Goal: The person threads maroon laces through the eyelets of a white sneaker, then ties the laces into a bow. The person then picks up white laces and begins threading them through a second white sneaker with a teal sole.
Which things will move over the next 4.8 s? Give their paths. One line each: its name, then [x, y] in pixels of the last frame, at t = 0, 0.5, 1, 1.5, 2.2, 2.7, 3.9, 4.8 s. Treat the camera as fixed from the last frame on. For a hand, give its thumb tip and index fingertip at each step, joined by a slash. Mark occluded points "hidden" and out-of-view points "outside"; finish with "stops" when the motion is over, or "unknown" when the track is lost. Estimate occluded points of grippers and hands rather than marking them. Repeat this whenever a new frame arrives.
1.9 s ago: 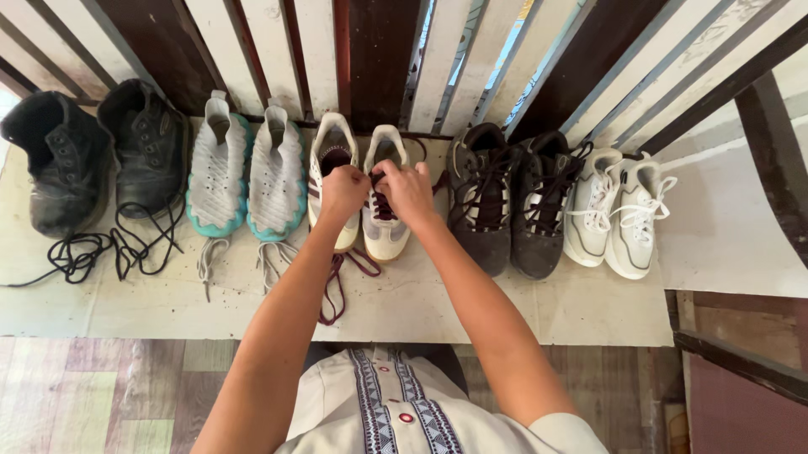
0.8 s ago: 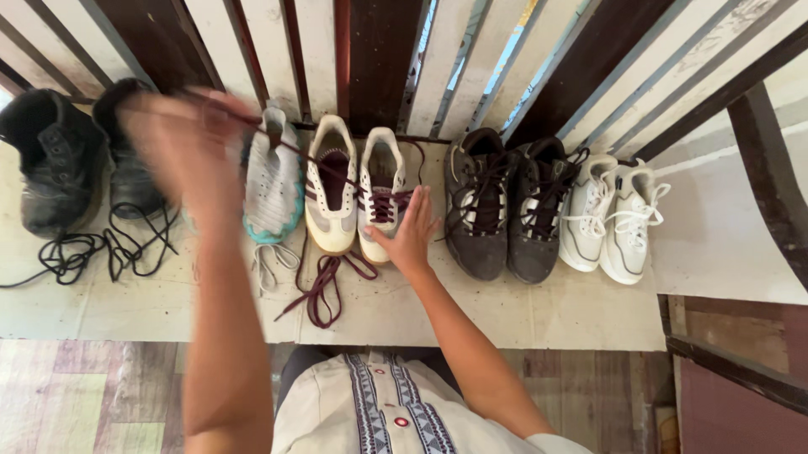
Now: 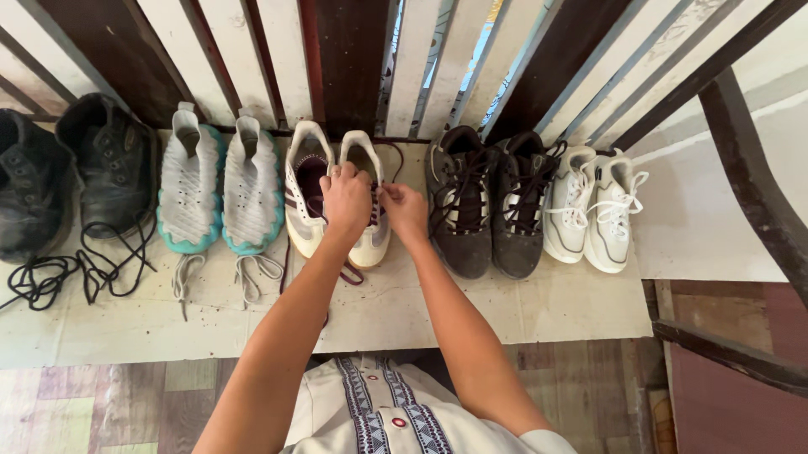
maroon shoelace: [376, 204] [376, 202] [373, 200] [376, 197] [383, 203] [365, 213] [358, 215] [376, 209]
left hand: [370, 188]/[367, 184] [358, 187]/[367, 178] [338, 189]/[351, 188] [342, 184]/[351, 182] [351, 186]/[338, 177] [343, 189]/[337, 184] [184, 120]/[209, 119] [369, 190]/[371, 187]
right hand: [379, 189]/[384, 188] [388, 189]/[392, 188] [510, 33]/[521, 21] [399, 212]/[405, 199] [609, 119]/[596, 109] [361, 194]/[361, 189] [371, 196]/[381, 164] [381, 190]/[383, 186]

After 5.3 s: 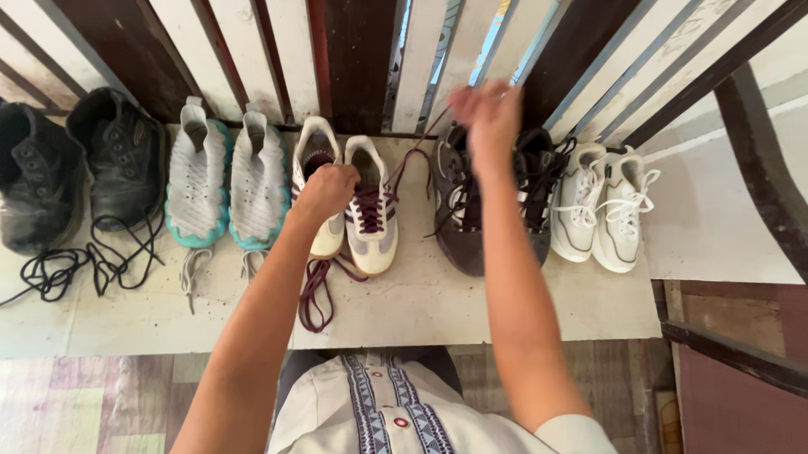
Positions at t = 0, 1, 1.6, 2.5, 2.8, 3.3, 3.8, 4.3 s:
white sneaker with maroon stripes: [369, 207] [381, 208] [384, 207] stops
left hand: [349, 178]/[354, 179] [358, 192]/[356, 186] [366, 191]/[352, 188] [363, 192]/[359, 185] stops
right hand: [490, 85]/[482, 91] [544, 116]/[525, 141] [420, 202]/[426, 217] [434, 153]/[421, 144] [411, 158]/[414, 157] [390, 183]/[385, 175] [374, 192]/[377, 188] [375, 189]/[375, 185]

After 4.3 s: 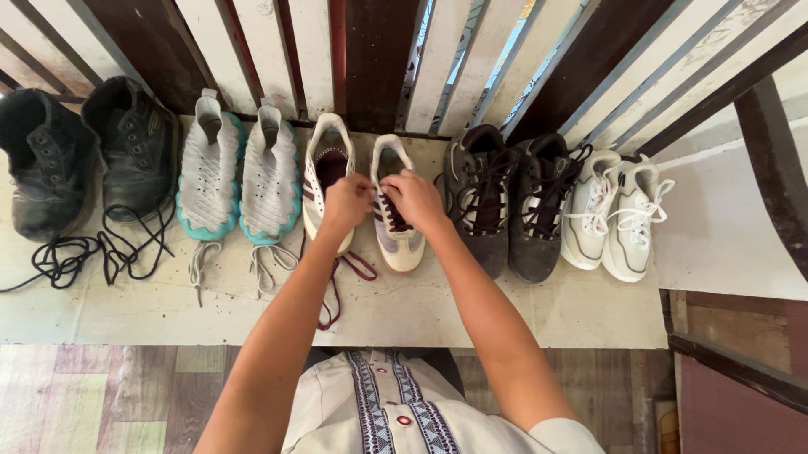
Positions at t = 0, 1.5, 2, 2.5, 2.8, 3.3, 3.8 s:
maroon shoelace: [394, 212] [387, 205] [385, 204] [385, 206] [379, 191] [381, 204] [387, 207]
left hand: [369, 194]/[368, 189] [391, 177]/[400, 160] [381, 177]/[393, 153] [385, 181]/[401, 165] [306, 178]/[319, 155] [330, 192]/[321, 169] [363, 177]/[356, 192]
right hand: [384, 188]/[383, 184] [416, 136]/[404, 143] [389, 187]/[381, 180] [401, 165]/[385, 160] [482, 151]/[485, 138] [441, 180]/[434, 163] [405, 187]/[405, 186]

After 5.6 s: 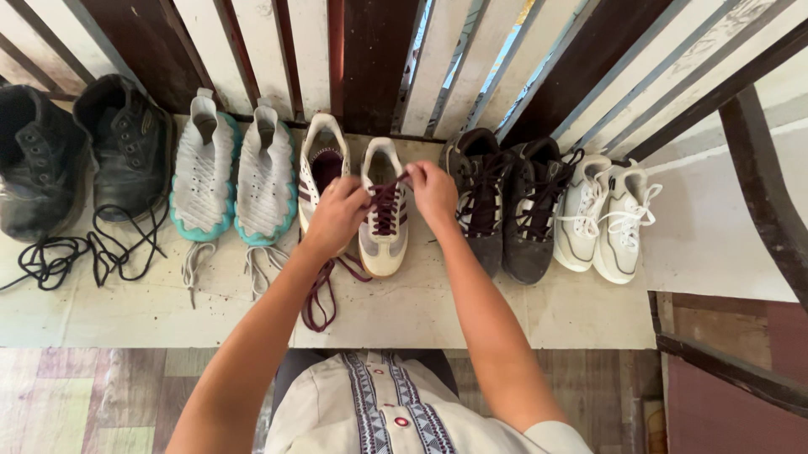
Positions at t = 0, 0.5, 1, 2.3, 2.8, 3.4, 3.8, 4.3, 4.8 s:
white sneaker with maroon stripes: [383, 209] [384, 192] [390, 187] stops
maroon shoelace: [385, 202] [393, 183] stops
maroon shoelace: [322, 293] [315, 294] [308, 291] [251, 270] [259, 266] [268, 277] [312, 271] stops
left hand: [370, 210]/[366, 202] [327, 277]/[306, 271] [322, 274]/[329, 260] [269, 234]/[275, 229] [232, 238]/[243, 219] [305, 202]/[306, 193] [315, 207]/[313, 201] [328, 216]/[314, 204] [328, 189]/[320, 181]
right hand: [410, 167]/[412, 170] [373, 230]/[404, 184] [329, 279]/[324, 243] [404, 206]/[414, 179] [369, 230]/[363, 226] [329, 255]/[325, 237] [338, 201]/[332, 197] [340, 184]/[340, 182] [347, 206]/[352, 173]

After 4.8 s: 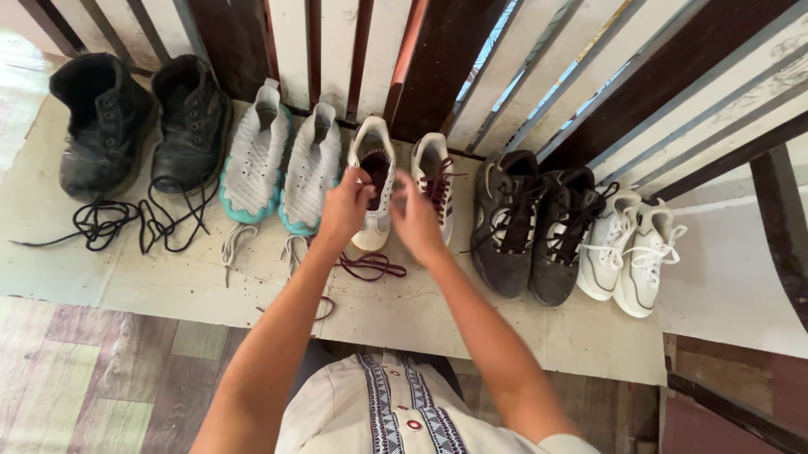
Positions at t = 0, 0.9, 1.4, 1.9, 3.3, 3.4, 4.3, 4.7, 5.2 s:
white sneaker with maroon stripes: [371, 184] [374, 186] [374, 185] [374, 186] [373, 187] [373, 187] [368, 184] [388, 187] [388, 187]
maroon shoelace: [364, 265] [362, 268] [361, 266] [351, 266] [360, 266] [358, 267] [358, 262] [341, 223] [357, 229]
left hand: [372, 188]/[366, 180] [370, 211]/[374, 210] [372, 212]/[379, 210] [372, 214]/[375, 209] [374, 211]/[378, 208] [373, 202]/[381, 199] [352, 218]/[346, 177] [336, 232]/[338, 207] [347, 226]/[345, 214]
right hand: [387, 207]/[396, 177] [385, 227]/[390, 207] [386, 225]/[393, 206] [388, 220]/[393, 213] [393, 217]/[394, 214] [400, 208]/[403, 207] [373, 225]/[371, 193] [388, 204]/[379, 207] [369, 221]/[361, 215]

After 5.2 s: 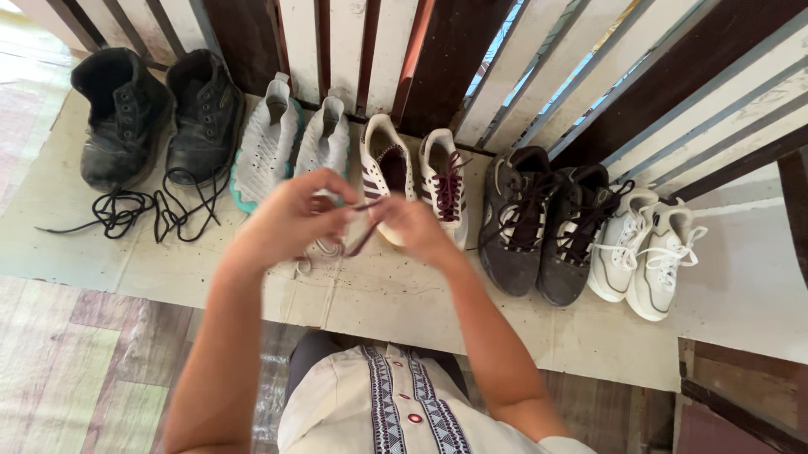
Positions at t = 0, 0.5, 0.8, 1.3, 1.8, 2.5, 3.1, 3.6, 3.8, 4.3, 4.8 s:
maroon shoelace: [364, 221] [404, 205] [407, 210] [410, 213] [412, 205] [412, 215] [421, 210] [365, 175] [398, 180] [398, 184] [429, 200]
left hand: [352, 217]/[351, 205] [269, 225]/[278, 213] [316, 205]/[320, 198] [418, 222]/[433, 223] [313, 217]/[324, 214] [389, 218]/[398, 198] [430, 199]/[428, 191] [224, 60]/[236, 71] [374, 185]/[373, 166] [407, 231]/[399, 200] [419, 227]/[415, 193]
right hand: [376, 214]/[368, 207] [552, 170]/[533, 176] [493, 176]/[479, 179] [446, 241]/[452, 242] [497, 201]/[498, 225] [455, 213]/[463, 176] [409, 220]/[440, 160] [428, 201]/[423, 214] [419, 181]/[412, 193] [422, 173]/[416, 186] [451, 155]/[436, 163]

